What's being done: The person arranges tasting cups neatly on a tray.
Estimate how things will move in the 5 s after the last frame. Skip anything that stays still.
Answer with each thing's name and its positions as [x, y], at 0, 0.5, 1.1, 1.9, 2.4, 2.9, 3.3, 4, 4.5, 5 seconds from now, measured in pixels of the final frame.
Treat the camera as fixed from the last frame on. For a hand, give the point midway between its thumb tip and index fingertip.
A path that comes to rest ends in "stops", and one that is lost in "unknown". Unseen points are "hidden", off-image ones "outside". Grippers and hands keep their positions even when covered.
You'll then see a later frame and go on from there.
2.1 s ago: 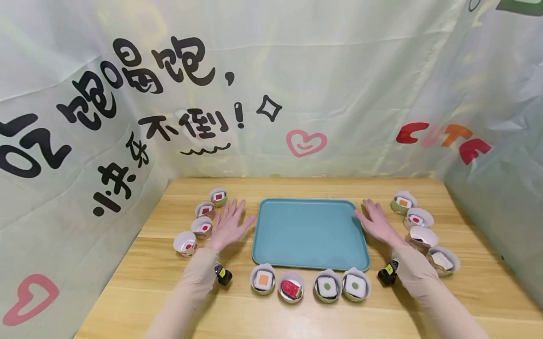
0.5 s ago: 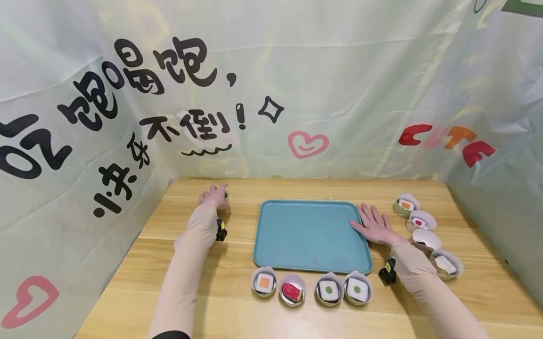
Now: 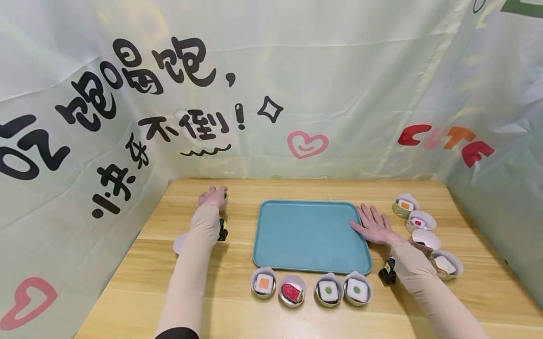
green paper cup with red square sushi: [221, 198] [224, 199] [227, 199] [235, 194] [244, 191] [250, 191] [258, 195] [270, 201] [274, 203] [275, 205]
left hand: [228, 197] [230, 199] [234, 202] [244, 195] [252, 189] [261, 192] [268, 197] [279, 202] [283, 205] [284, 205]

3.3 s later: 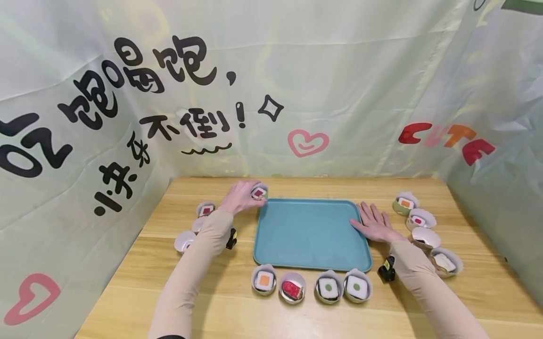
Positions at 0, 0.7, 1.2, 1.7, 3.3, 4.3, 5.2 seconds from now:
green paper cup with red square sushi: [259, 193] [271, 199] [274, 202] stops
left hand: [269, 195] [280, 200] [284, 203] [284, 204] [281, 203] [281, 204] [267, 200]

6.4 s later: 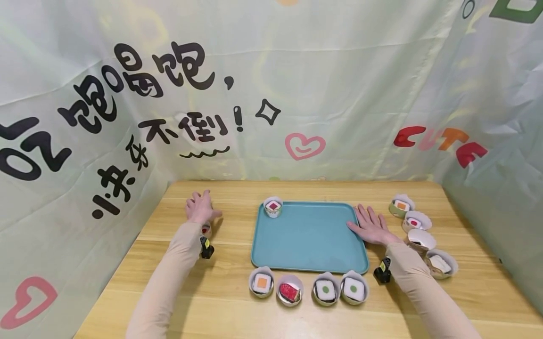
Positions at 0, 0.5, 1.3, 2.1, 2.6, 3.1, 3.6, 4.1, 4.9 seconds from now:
pink paper cup with red square sushi: [204, 214] [204, 214] [204, 214] [205, 212] [208, 205] [217, 196] [229, 192] [241, 192] [263, 194]
left hand: [218, 201] [215, 205] [213, 211] [214, 215] [217, 207] [225, 194] [240, 191] [252, 190] [274, 195]

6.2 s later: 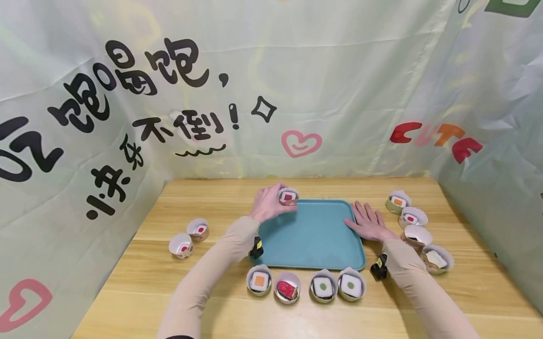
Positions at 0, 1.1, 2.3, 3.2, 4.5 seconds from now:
left hand: [297, 200] [301, 206] [299, 205] [298, 203] [257, 184]

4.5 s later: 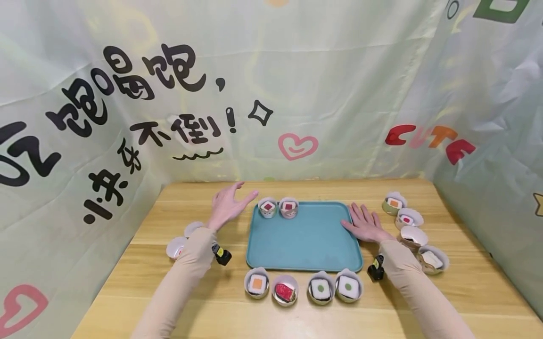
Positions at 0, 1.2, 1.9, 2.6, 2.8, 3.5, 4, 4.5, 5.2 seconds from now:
paper cup with red dot sushi: [194, 232] [194, 232] [194, 232] [194, 232] [196, 231] [197, 229] [200, 223] [204, 214] [213, 211]
left hand: [254, 187] [211, 219] [210, 229] [210, 234] [209, 236] [209, 236] [212, 225] [217, 214] [226, 203]

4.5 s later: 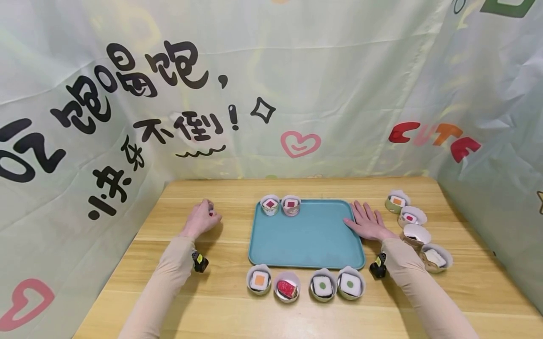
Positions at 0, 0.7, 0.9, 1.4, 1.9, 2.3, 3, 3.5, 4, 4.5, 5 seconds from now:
paper cup with red dot sushi: [206, 211] [215, 208] [219, 208] [227, 207] [237, 206] [249, 205] [267, 205] [281, 205] [298, 202] [307, 203] [313, 205]
left hand: [220, 211] [228, 201] [232, 201] [239, 203] [250, 206] [263, 209] [280, 208] [294, 208] [309, 206] [317, 206] [321, 207]

